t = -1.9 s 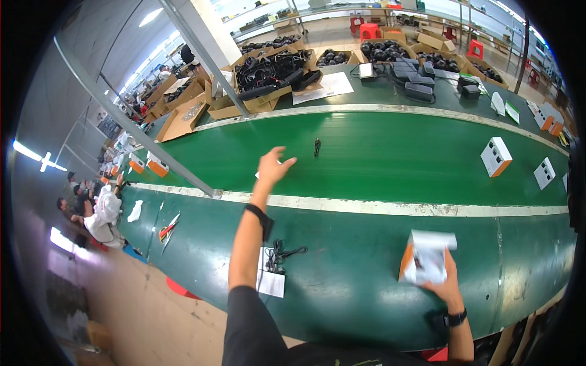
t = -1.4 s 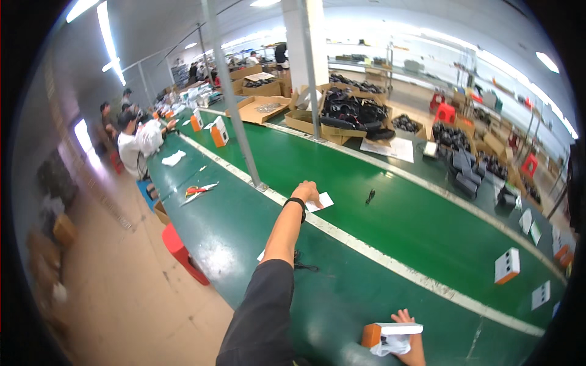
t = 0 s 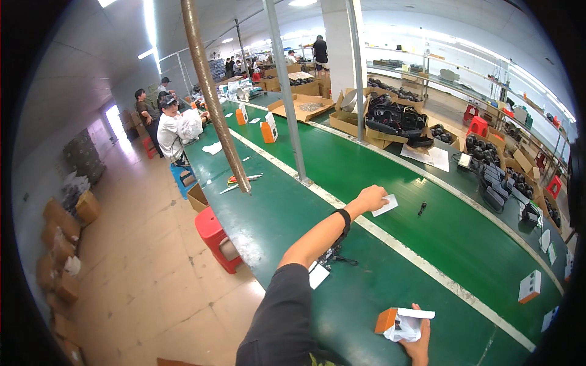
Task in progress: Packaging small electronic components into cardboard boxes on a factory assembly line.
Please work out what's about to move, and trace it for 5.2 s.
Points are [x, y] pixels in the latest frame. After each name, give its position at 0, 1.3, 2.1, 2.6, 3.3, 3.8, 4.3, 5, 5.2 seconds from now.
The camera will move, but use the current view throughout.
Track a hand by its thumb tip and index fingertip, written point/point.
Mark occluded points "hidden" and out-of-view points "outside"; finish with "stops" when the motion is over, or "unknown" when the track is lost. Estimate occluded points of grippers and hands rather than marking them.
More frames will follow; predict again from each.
white and orange cardboard box: [401, 325] [406, 320] [402, 320] [402, 328] [398, 315] [402, 315] [404, 313] [407, 323] [399, 313]
white paper leaflet: [385, 205] [426, 341] [405, 317] hidden hidden hidden hidden hidden hidden
bundled black cable: [422, 209] [422, 209] [422, 209] [422, 209] [422, 209] [422, 209] [432, 257] [434, 345] [392, 310]
left hand: [386, 203]/[383, 199] [385, 354]/[400, 338] [375, 325]/[386, 318] [376, 333]/[389, 327] [372, 327]/[387, 323] [376, 332]/[389, 326] [386, 318]/[394, 310] [382, 334]/[389, 331] [383, 316]/[386, 310]
right hand: [393, 336]/[416, 306] [446, 351]/[450, 346] [415, 333]/[418, 322] [410, 333]/[413, 319] [397, 324]/[401, 322] [405, 327]/[409, 321] [465, 240]/[456, 223] [436, 345]/[443, 337] [402, 323]/[409, 314]

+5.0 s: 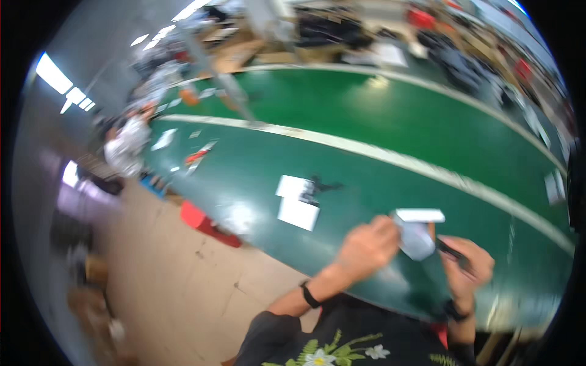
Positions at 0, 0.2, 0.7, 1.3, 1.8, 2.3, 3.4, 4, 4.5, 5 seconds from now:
white and orange cardboard box: [417, 233] [407, 224] [410, 224] [413, 219] [413, 216] [415, 227] [423, 171] [476, 133] [475, 120] [505, 136]
white and orange cardboard box: [221, 99] [221, 99] [221, 99] [221, 99] [221, 99] [221, 99] [221, 99] [253, 92] [244, 99] [293, 130]
bundled black cable: [454, 254] [403, 223] [404, 223] [409, 219] [413, 216] hidden hidden hidden hidden hidden
left hand: [395, 254]/[401, 247] [389, 233]/[387, 227] [403, 250]/[405, 246] [413, 235]/[409, 220] [398, 238]/[395, 229] [394, 245]/[406, 230] [383, 178]/[394, 154] [284, 109]/[253, 95] [277, 101]/[265, 88] [312, 144]/[302, 127]
right hand: [458, 251]/[461, 240] [412, 235]/[415, 224] [416, 237]/[418, 219] [421, 249]/[425, 225] [414, 249]/[416, 229] [422, 245]/[428, 232] [435, 181]/[441, 154] [484, 143]/[492, 128] [474, 144]/[479, 145] [478, 150]/[498, 134]

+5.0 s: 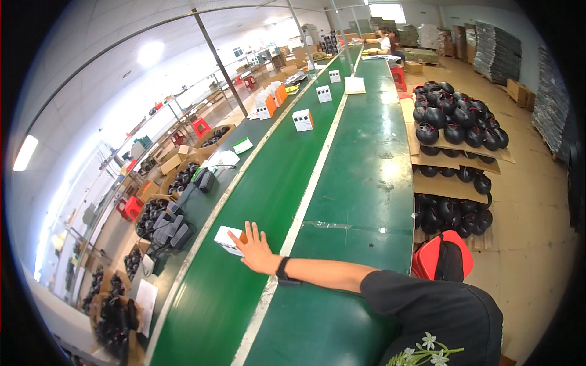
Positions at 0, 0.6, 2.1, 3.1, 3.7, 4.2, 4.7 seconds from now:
white and orange cardboard box: [231, 241] [242, 237] stops
white and orange cardboard box: outside [289, 363] [296, 357] [290, 362] [292, 362] [289, 364] [285, 363]
white paper leaflet: hidden hidden outside [331, 351] outside [288, 364] [285, 360]
left hand: outside outside outside [338, 359]/[327, 353] outside stops
right hand: [245, 259]/[232, 234] outside/[301, 352] [320, 340]/[305, 336] [340, 329]/[320, 327] [303, 345]/[289, 351] [300, 346]/[285, 352] [296, 345]/[290, 346]

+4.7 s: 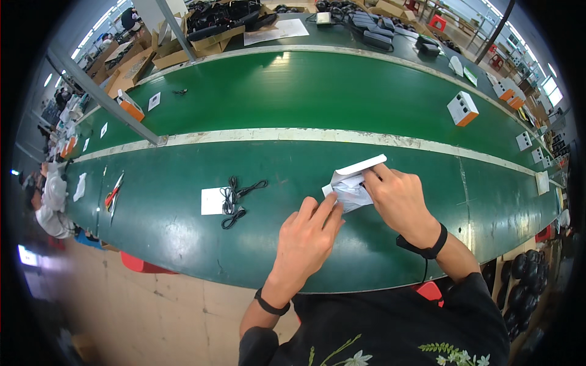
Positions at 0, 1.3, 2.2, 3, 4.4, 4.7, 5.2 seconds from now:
white and orange cardboard box: [353, 185] [356, 185] [342, 188] [340, 184] [344, 189] [338, 189] [398, 111]
bundled black cable: [253, 188] [257, 187] [349, 179] hidden hidden hidden hidden
left hand: [338, 224]/[340, 207] [255, 194]/[255, 178] [319, 199]/[329, 183] [324, 192]/[330, 179] [332, 207]/[343, 189] [329, 214]/[341, 194] [237, 94]/[212, 70]
right hand: [378, 190]/[376, 184] [415, 180]/[410, 166] [346, 213]/[362, 168] [355, 206]/[352, 186] [363, 204]/[361, 191] [360, 207]/[358, 192] [402, 114]/[409, 94]

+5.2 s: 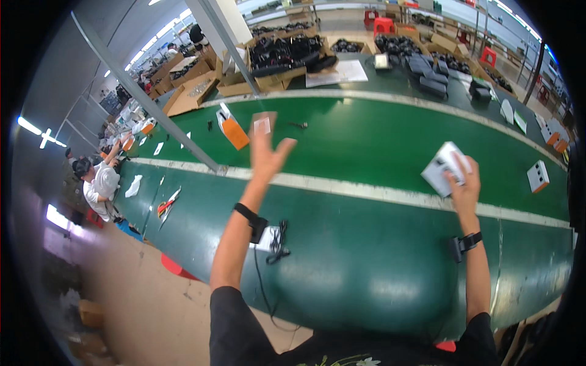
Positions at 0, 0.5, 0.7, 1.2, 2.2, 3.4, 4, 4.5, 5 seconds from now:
white and orange cardboard box: [446, 169] [507, 167] stops
white and orange cardboard box: [233, 128] [242, 130] [326, 143] [425, 242] [402, 249] [402, 244] [395, 242] [397, 240] [398, 236]
white paper leaflet: [262, 126] [262, 126] [262, 126] [270, 129] [278, 131] [410, 255] [393, 239] [397, 234] [400, 224]
left hand: [296, 142]/[273, 115] [253, 144]/[235, 128] [340, 174]/[308, 139] [280, 133]/[253, 132] [281, 138]/[268, 131] [379, 257]/[384, 242] [378, 256]/[383, 244] [388, 252]/[386, 239] [378, 233]/[378, 230]
right hand: [449, 173]/[457, 153] [465, 167]/[491, 150] [365, 236]/[399, 178] [416, 267]/[427, 230] [396, 272]/[406, 229] [421, 242]/[420, 235] [408, 238]/[410, 236] [411, 231]/[412, 221] [410, 230]/[408, 223]

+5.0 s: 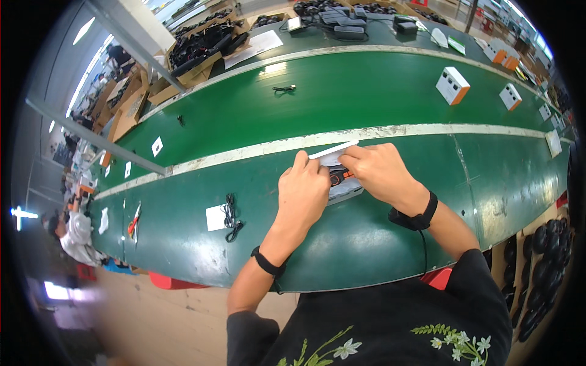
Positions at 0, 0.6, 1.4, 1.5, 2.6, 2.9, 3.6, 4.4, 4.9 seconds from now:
white and orange cardboard box: [337, 174] [328, 167] [330, 176] [332, 179] [338, 171] [339, 166] [345, 186] stops
bundled black cable: [285, 90] [285, 90] [285, 90] [285, 90] [332, 171] [342, 162] hidden hidden hidden
left hand: [324, 180]/[322, 177] [323, 177]/[323, 170] [315, 202]/[317, 197] [318, 203]/[320, 198] [324, 194]/[321, 178] [331, 181]/[333, 172] [342, 209]/[346, 183] [338, 207]/[353, 190] [346, 209]/[355, 192]
right hand: [354, 166]/[350, 160] [342, 172]/[342, 168] [309, 86]/[309, 72] [305, 91]/[304, 78] [356, 180]/[353, 175] [366, 176]/[362, 159] [364, 209]/[371, 192] [366, 202]/[364, 188] [373, 205]/[368, 190]

